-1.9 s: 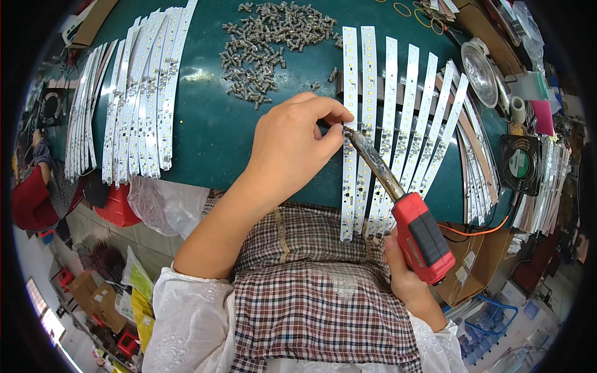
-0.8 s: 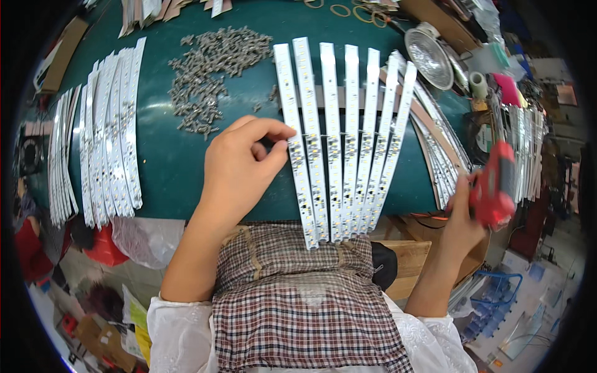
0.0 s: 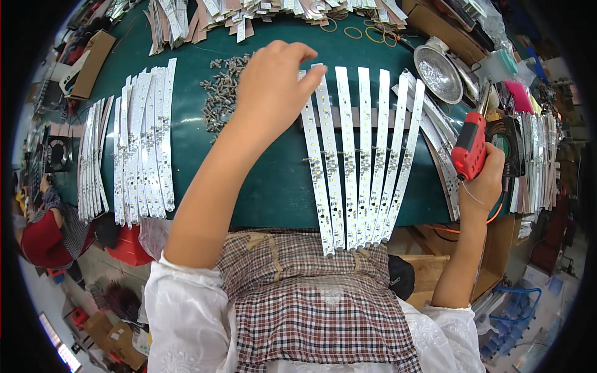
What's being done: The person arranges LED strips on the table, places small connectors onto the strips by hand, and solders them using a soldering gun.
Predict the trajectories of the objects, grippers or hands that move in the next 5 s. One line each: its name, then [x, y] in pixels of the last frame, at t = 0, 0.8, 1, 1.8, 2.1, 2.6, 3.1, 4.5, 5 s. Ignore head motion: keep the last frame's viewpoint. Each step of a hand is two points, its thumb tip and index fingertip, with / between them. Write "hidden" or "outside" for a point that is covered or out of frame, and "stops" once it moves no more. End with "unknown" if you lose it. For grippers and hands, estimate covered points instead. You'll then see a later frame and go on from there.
red soldering gun: [470, 145] [452, 150] [449, 148] [550, 242] [548, 246] [530, 231] [515, 220] [477, 198] [463, 184]
bunch of white LED strips: [364, 157] [369, 158] [383, 159] [406, 153] [391, 155] [396, 145] stops
white LED strip: hidden hidden hidden [538, 190] [531, 215] [515, 170] [484, 164] [416, 170] [396, 167]
left hand: [316, 68]/[309, 60] [379, 80]/[350, 81] [395, 71]/[367, 73] [380, 94]/[362, 79] [366, 192]/[353, 181] [335, 123]/[329, 120] [270, 116]/[275, 107] [259, 129]/[256, 123] [244, 121]/[239, 119]
right hand: [471, 162]/[487, 144] [453, 162]/[473, 147] [451, 163]/[470, 146] [529, 203]/[539, 208] [536, 222]/[546, 220] [492, 217]/[521, 202] [470, 214]/[502, 195] [417, 217]/[451, 187] [406, 204]/[434, 178]

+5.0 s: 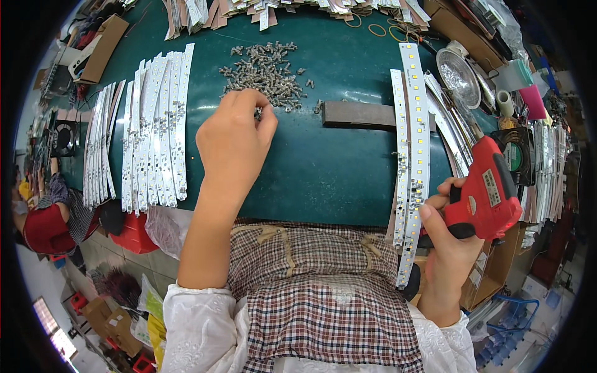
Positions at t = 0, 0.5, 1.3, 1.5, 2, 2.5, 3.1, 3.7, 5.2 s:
red soldering gun: [482, 189] [478, 183] [464, 184] [461, 184] [460, 186] [460, 193] [468, 207] [438, 244] [476, 242]
white LED strip: [419, 168] [410, 165] [402, 167] [402, 168] [404, 167] [399, 170] [382, 157] stops
small metal connector: hidden [322, 132] [390, 177] [390, 177] [392, 177] [389, 181] hidden hidden hidden
left hand: [266, 110]/[261, 108] [319, 130]/[317, 120] [383, 175]/[380, 168] [382, 174]/[379, 166] [384, 173]/[380, 166] [384, 175]/[383, 163] [371, 157]/[366, 150] [366, 155]/[370, 142] [366, 154]/[371, 143]
right hand: [427, 204]/[454, 180] [420, 198]/[445, 178] [408, 202]/[426, 180] [407, 203]/[425, 181] [406, 204]/[424, 182] [401, 210]/[423, 184] [416, 214]/[436, 193] [405, 257]/[409, 250] [442, 246]/[448, 235]

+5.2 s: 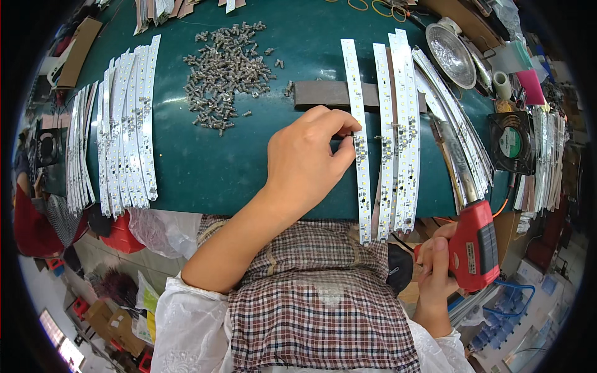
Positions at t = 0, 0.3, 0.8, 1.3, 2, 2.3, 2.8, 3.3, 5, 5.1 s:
red soldering gun: [473, 238] [429, 239] [464, 238] [476, 125] [540, 159] [568, 219] [492, 174] [479, 167] [477, 179] [476, 179]
white LED strip: [361, 142] [362, 141] [364, 140] [366, 141] [370, 127] stops
white LED strip: hidden hidden hidden hidden [514, 124] [555, 169] [403, 137] [406, 149] [404, 159] [403, 159]
small metal connector: hidden hidden hidden hidden hidden hidden [390, 174] [403, 190] [393, 179] [392, 179]
left hand: [346, 140]/[352, 126] [347, 139]/[353, 126] [348, 140]/[354, 127] [356, 154]/[358, 128] [259, 112]/[253, 103] [253, 116]/[248, 112] [377, 174]/[378, 158] [396, 189]/[402, 183] [390, 182]/[389, 161] [390, 182]/[390, 161]
right hand: [435, 241]/[441, 228] [394, 250]/[401, 244] [430, 239]/[437, 231] [472, 150]/[491, 131] [514, 154]/[529, 153] [544, 182]/[559, 183] [427, 194]/[456, 162] [417, 202]/[443, 162] [411, 200]/[434, 173] [410, 201]/[433, 173]

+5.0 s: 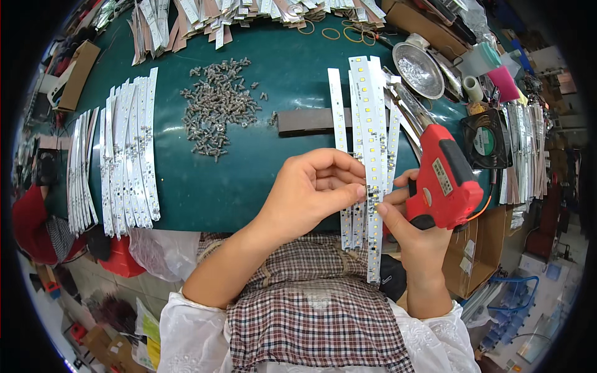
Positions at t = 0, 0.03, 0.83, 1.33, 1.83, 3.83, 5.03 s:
red soldering gun: [442, 177] [442, 177] [439, 178] [431, 189] [450, 230] [396, 241] [453, 122]
white LED strip: [373, 170] [373, 170] [372, 173] [366, 172] [316, 164] [312, 165] [324, 161]
small metal connector: [365, 187] [364, 187] [364, 188] hidden hidden hidden [321, 157]
left hand: [362, 190]/[361, 172] [362, 190]/[361, 173] [357, 189]/[360, 173] [356, 190]/[357, 176] [307, 164]/[303, 152] [308, 163]/[314, 151] [330, 177]/[329, 147]
right hand: [383, 204]/[403, 178] [382, 205]/[402, 178] [379, 207]/[399, 178] [373, 212]/[399, 182] [403, 238]/[414, 213] [364, 259]/[369, 250] [442, 147]/[459, 130]

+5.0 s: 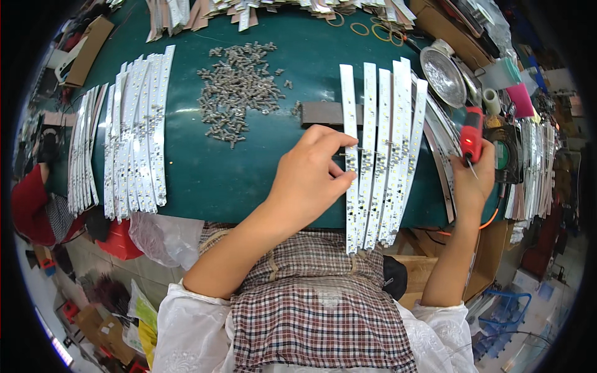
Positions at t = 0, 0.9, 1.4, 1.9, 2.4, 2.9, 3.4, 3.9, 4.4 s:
red soldering gun: [472, 133] [539, 222] [465, 162] [449, 163] [445, 167] [445, 169] [445, 170] [447, 184] [466, 224]
white LED strip: hidden [517, 195] [394, 158] [379, 165] [382, 169] [384, 171] [384, 171] [376, 173] [328, 161]
small metal connector: hidden hidden [341, 145] [371, 174] [374, 179] [376, 179] [374, 179] hidden hidden
left hand: [349, 175]/[352, 144] [273, 90]/[269, 86] [331, 145]/[334, 135] [364, 177]/[361, 162] [368, 183]/[365, 170] [370, 181]/[362, 165] [370, 182]/[361, 168] [367, 182]/[363, 166] [318, 154]/[312, 141]
right hand: [459, 157]/[477, 142] [515, 207]/[528, 198] [399, 192]/[423, 164] [387, 194]/[411, 164] [389, 198]/[408, 171] [390, 199]/[411, 170] [389, 203]/[412, 171] [381, 208]/[406, 181] [420, 230]/[435, 206]

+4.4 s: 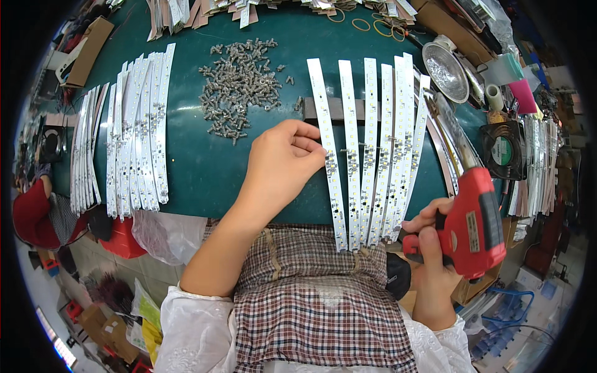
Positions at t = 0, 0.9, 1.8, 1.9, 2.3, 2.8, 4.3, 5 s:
red soldering gun: [471, 219] [409, 234] [495, 176] [479, 154] [472, 135] [471, 157] [458, 172] [456, 175]
white LED strip: [331, 157] [329, 154] [333, 155] [335, 156] [341, 152] [338, 130] stops
left hand: [320, 150]/[314, 137] [319, 152]/[323, 141] [318, 156]/[323, 144] [320, 162]/[322, 143] [334, 167]/[335, 138] [309, 144]/[307, 130] [367, 172]/[365, 153] [368, 174]/[366, 155]
right hand: [424, 225]/[440, 201] [373, 252]/[378, 242] [467, 178]/[483, 176] [457, 163]/[483, 154] [461, 153]/[482, 140] [469, 182]/[482, 157] [396, 194]/[418, 170] [393, 198]/[414, 174]

